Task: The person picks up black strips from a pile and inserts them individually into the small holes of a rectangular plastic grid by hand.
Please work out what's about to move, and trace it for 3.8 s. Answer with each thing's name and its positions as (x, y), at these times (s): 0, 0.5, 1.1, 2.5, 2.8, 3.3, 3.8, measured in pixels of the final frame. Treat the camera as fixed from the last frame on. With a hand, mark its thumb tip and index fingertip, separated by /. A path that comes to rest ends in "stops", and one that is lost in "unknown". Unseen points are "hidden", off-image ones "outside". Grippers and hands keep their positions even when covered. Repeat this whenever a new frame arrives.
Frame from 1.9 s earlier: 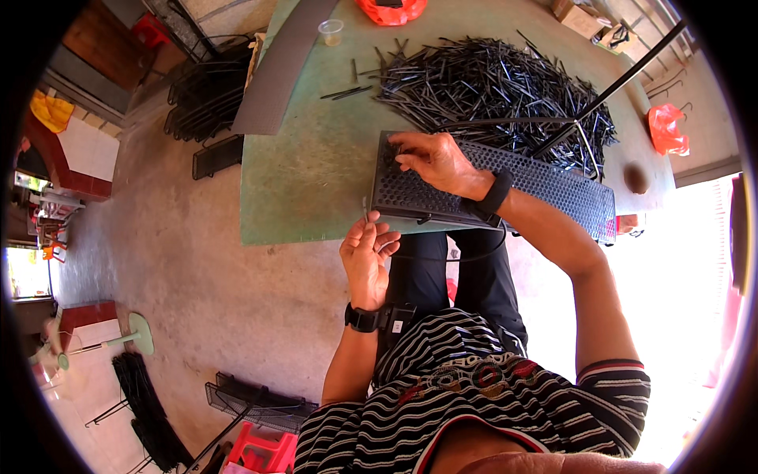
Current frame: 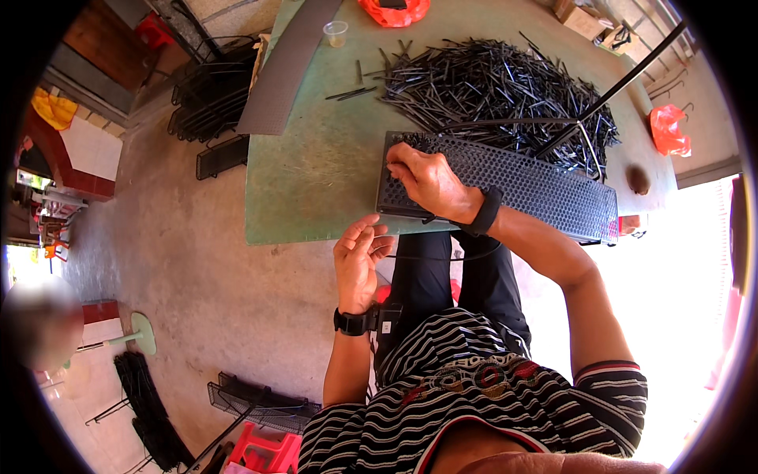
left hand: (370, 228)/(375, 217) (302, 213)/(307, 200) (253, 23)/(258, 19) (402, 88)/(413, 76) (407, 131)/(439, 106) (406, 134)/(429, 113) (405, 122)/(421, 114)
right hand: (397, 168)/(393, 161) (465, 213)/(460, 194) (633, 233)/(632, 224) (615, 237)/(621, 232) (616, 236)/(620, 231) (614, 237)/(616, 232) (610, 238)/(609, 237)

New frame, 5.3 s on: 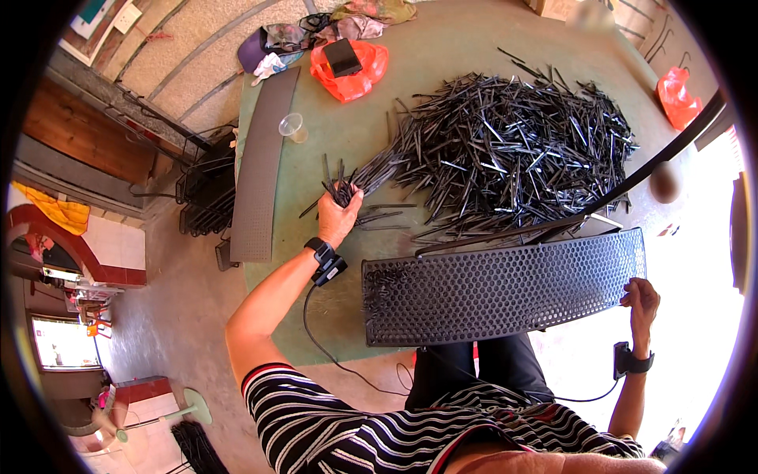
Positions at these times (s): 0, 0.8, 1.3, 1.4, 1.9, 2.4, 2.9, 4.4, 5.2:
bunch of black strips: (343, 191) (284, 239) (356, 360) (355, 370) (305, 335) (309, 333) (375, 403) (401, 356) (400, 355)
left hand: (359, 192)/(355, 194) (277, 197)/(284, 207) (356, 342)/(362, 335) (356, 354)/(365, 347) (324, 324)/(312, 318) (322, 320)/(318, 314) (392, 418)/(403, 396) (418, 352)/(411, 341) (430, 355)/(418, 344)
right hand: (633, 283)/(629, 281) (478, 338)/(465, 315) (378, 346)/(383, 350) (363, 354)/(372, 356) (308, 361)/(310, 312) (320, 356)/(314, 318) (380, 371)/(367, 353) (451, 380)/(435, 375) (433, 336)/(431, 334)

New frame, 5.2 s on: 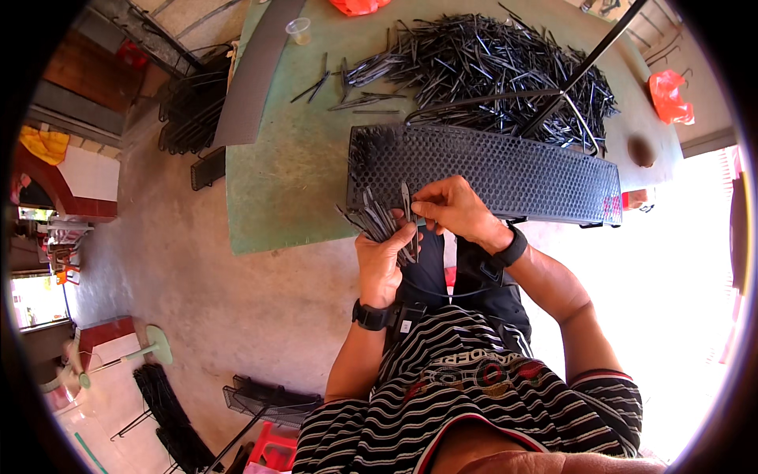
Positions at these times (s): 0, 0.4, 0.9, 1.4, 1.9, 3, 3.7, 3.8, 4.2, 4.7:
bunch of black strips: (381, 225) (379, 225) (378, 219) (377, 217) (380, 217) (378, 216) (379, 216) (380, 216) (392, 211) (382, 213)
single black strip: (407, 206) (440, 124) (418, 114) (406, 120) (398, 127) hidden hidden hidden hidden hidden
single black strip: hidden hidden hidden hidden hidden hidden hidden hidden (419, 174) (421, 115)
left hand: (413, 226)/(401, 216) (405, 226)/(396, 218) (400, 217)/(392, 210) (399, 214)/(392, 207) (403, 215)/(396, 207) (404, 215)/(395, 204) (407, 216)/(397, 205) (407, 216)/(397, 204) (416, 210)/(409, 198) (408, 217)/(400, 204)
right hand: (417, 205)/(414, 207) (448, 133)/(446, 119) (433, 110)/(431, 98) (417, 115)/(416, 109) (406, 132)/(408, 128) (421, 121)/(420, 111) (414, 118)/(417, 115) (415, 121)/(418, 117) (424, 146)/(420, 140) (429, 117)/(430, 109)

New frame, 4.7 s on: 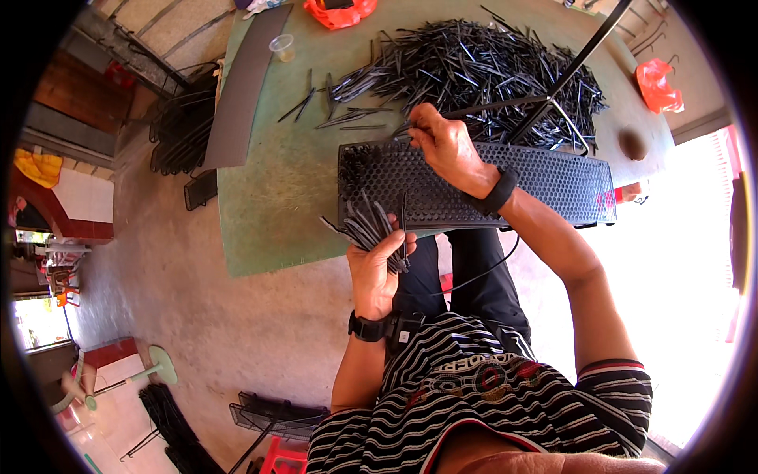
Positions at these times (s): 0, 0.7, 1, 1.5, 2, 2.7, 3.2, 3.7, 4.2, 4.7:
bunch of black strips: (374, 231) (377, 235) (375, 234) (368, 237) (378, 235) (376, 235) (380, 236) (377, 236) (391, 231) (391, 237)
left hand: (400, 233)/(391, 220) (403, 238)/(391, 223) (401, 239)/(391, 225) (393, 237)/(383, 224) (403, 235)/(393, 222) (399, 234)/(392, 226) (404, 236)/(396, 226) (400, 236)/(390, 225) (415, 232)/(413, 222) (414, 238)/(413, 224)
right hand: (415, 131)/(416, 123) (411, 143)/(412, 135) (401, 133)/(403, 126) (392, 150)/(394, 145) (412, 128)/(413, 120) (397, 141)/(400, 137) (424, 142)/(420, 133) (409, 140)/(411, 132) (406, 219)/(407, 220) (426, 130)/(436, 115)

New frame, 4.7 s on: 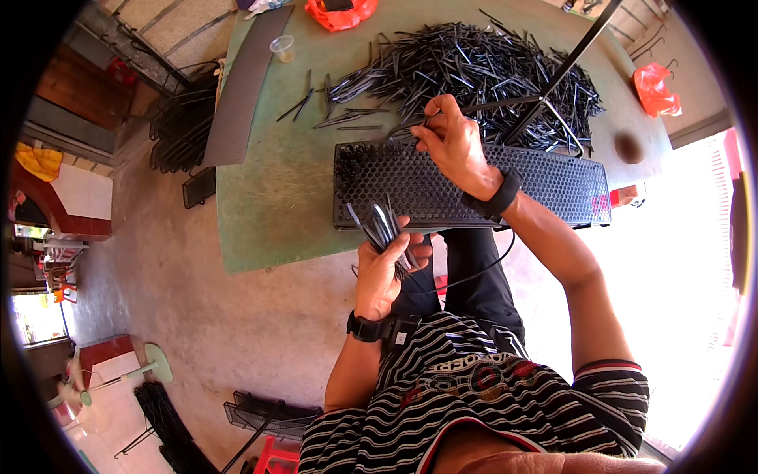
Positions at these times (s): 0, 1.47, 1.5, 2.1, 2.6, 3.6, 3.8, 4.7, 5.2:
bunch of black strips: (385, 235) (394, 238) (394, 238) (376, 241) (372, 242) (359, 237) (360, 236) (360, 240) (368, 237)
left hand: (408, 236)/(407, 223) (417, 252)/(421, 237) (417, 253)/(422, 237) (398, 249)/(399, 237) (392, 249)/(395, 236) (373, 231)/(374, 224) (380, 232)/(379, 226) (381, 240)/(380, 230) (392, 240)/(389, 229)
right hand: (420, 130)/(431, 115) (391, 207)/(392, 210) (391, 208)/(393, 212) (408, 122)/(404, 122) (397, 130)/(395, 128) (411, 261)/(394, 248) (400, 245)/(397, 229) (379, 149)/(376, 143) (378, 145)/(377, 143)

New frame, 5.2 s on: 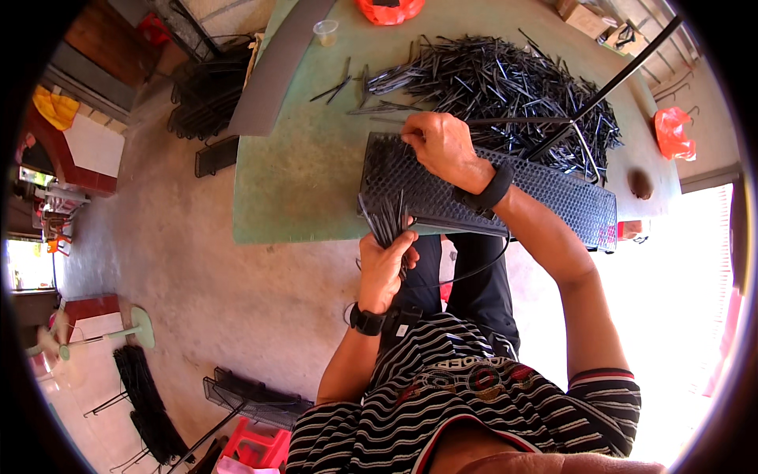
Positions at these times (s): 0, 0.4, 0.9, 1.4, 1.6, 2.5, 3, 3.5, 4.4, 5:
bunch of black strips: (388, 226) (391, 228) (396, 226) (397, 231) (393, 232) (402, 230) (399, 230) (398, 230) (409, 230) (389, 239)
single black strip: hidden hidden hidden hidden hidden (409, 197) (405, 147) (388, 163) hidden hidden
left hand: (412, 232)/(410, 222) (416, 235)/(412, 225) (417, 238)/(414, 230) (413, 239)/(412, 228) (408, 239)/(408, 228) (422, 239)/(419, 228) (417, 239)/(416, 228) (415, 237)/(412, 226) (428, 242)/(425, 235) (404, 238)/(403, 230)
right hand: (414, 138)/(413, 137) (405, 143)/(406, 140) (391, 191)/(393, 175) (427, 127)/(423, 121) (420, 131)/(418, 124) (411, 169)/(413, 171) (414, 140)/(414, 135) (399, 162)/(395, 156) (400, 198)/(399, 195) (401, 155)/(400, 147)

